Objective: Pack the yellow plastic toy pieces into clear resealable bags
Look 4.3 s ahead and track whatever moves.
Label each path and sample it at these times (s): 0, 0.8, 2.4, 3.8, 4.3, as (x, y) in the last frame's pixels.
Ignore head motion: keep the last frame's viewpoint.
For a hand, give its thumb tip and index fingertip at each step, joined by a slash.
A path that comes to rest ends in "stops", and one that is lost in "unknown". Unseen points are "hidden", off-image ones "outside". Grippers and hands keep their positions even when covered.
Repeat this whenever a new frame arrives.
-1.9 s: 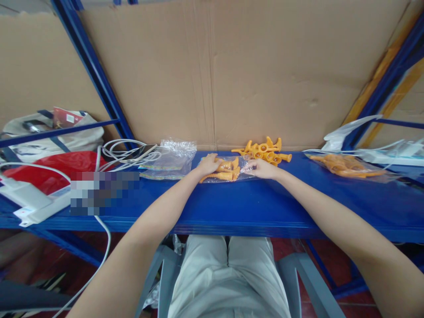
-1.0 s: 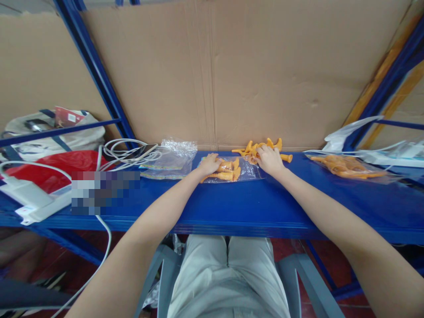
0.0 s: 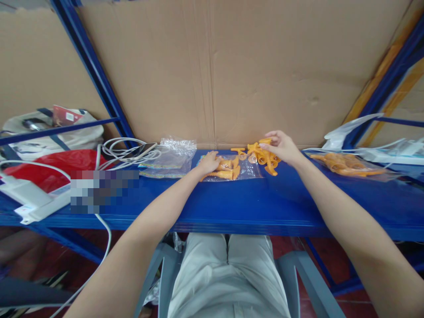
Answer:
yellow plastic toy trumpet: (268, 145) (261, 165) (237, 167) (231, 165) (228, 164)
right hand: (259, 145)/(265, 137) (266, 171)/(269, 171) (243, 166)/(237, 162) (245, 163)/(247, 162) (240, 165)/(244, 161)

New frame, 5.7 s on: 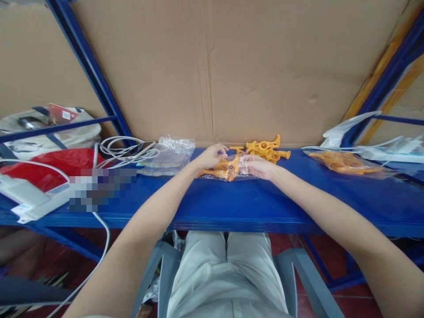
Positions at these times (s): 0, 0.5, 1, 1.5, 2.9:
clear bag with colorful header: (225, 167) (226, 167) (226, 167) (223, 182) (226, 177)
right hand: (236, 167)/(237, 162) (238, 159)/(240, 166) (240, 164)/(242, 166) (247, 153)/(257, 158) (248, 162)/(247, 162)

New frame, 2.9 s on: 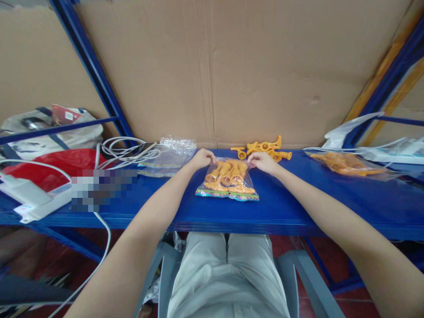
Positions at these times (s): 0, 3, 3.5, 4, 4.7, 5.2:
clear bag with colorful header: (227, 178) hidden (354, 159) (352, 161) stops
clear bag with colorful header: (169, 155) (169, 155) (168, 156) (173, 150) (203, 156) (200, 156)
left hand: (210, 162)/(214, 163) (195, 161)/(189, 150) (194, 160)/(191, 155) (192, 150)/(192, 149) (208, 163)/(213, 166) (215, 163)/(212, 162)

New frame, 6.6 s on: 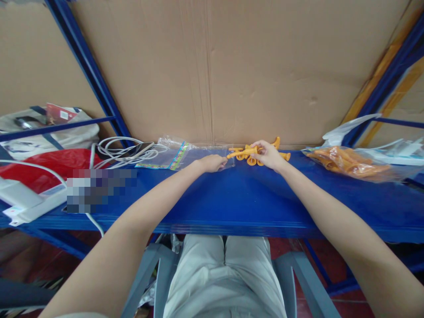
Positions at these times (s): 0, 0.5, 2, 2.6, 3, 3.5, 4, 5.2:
clear bag with colorful header: (202, 156) (201, 159) (213, 161) (215, 160) (220, 161) (221, 160) (222, 165) (224, 167)
yellow plastic toy trumpet: (244, 153) (245, 154) (228, 167) (224, 164) (219, 164) (214, 163) (214, 167) (214, 169)
left hand: (221, 166)/(224, 168) (225, 171)/(225, 175) (199, 152)/(196, 147) (196, 160)/(197, 152) (202, 162)/(204, 158) (199, 159)/(201, 161) (213, 160)/(217, 158) (213, 162)/(213, 160)
right hand: (250, 155)/(251, 149) (252, 158)/(250, 151) (235, 172)/(233, 169) (232, 168)/(228, 167) (226, 168)/(225, 168) (223, 168)/(220, 164) (236, 166)/(232, 167) (270, 165)/(272, 166)

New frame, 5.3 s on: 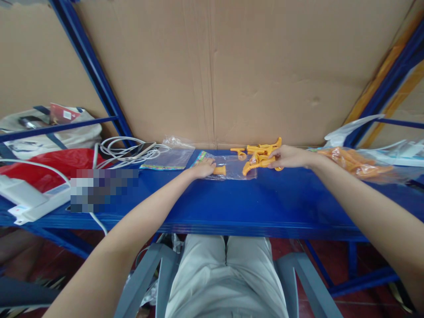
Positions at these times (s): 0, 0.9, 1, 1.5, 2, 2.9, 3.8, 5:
yellow plastic toy trumpet: (216, 170) (217, 171) (216, 170) (216, 171) (215, 171) (213, 171) (206, 174) (208, 173)
yellow plastic toy trumpet: (260, 164) (239, 164) (237, 163) (228, 163) (224, 162) (219, 160) (215, 162) (216, 161)
yellow plastic toy trumpet: hidden hidden hidden hidden (244, 151) (243, 152) (251, 134) (243, 161)
left hand: (214, 162)/(215, 160) (213, 158)/(209, 155) (213, 158)/(209, 155) (216, 158)/(213, 154) (213, 157)/(212, 153) (213, 161)/(214, 157) (211, 167)/(212, 162) (227, 152)/(233, 156)
right hand: (267, 167)/(269, 168) (244, 166)/(249, 164) (242, 166)/(248, 166) (236, 168)/(234, 165) (232, 162)/(229, 161) (250, 151)/(241, 149) (248, 137)/(247, 134) (250, 166)/(250, 166)

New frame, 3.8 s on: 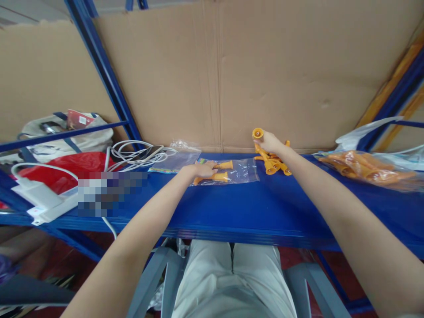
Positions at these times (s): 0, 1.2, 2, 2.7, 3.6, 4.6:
yellow plastic toy trumpet: (258, 137) (251, 165) (240, 161) (244, 163) (235, 166) (232, 164)
left hand: (217, 170)/(219, 165) (234, 156)/(240, 160) (218, 155)/(220, 157) (216, 159)/(217, 163) (216, 158)/(218, 160) (215, 156)/(217, 156)
right hand: (255, 141)/(254, 137) (258, 170)/(258, 170) (244, 161)/(246, 164) (248, 164)/(252, 168) (238, 166)/(230, 161) (270, 167)/(261, 170)

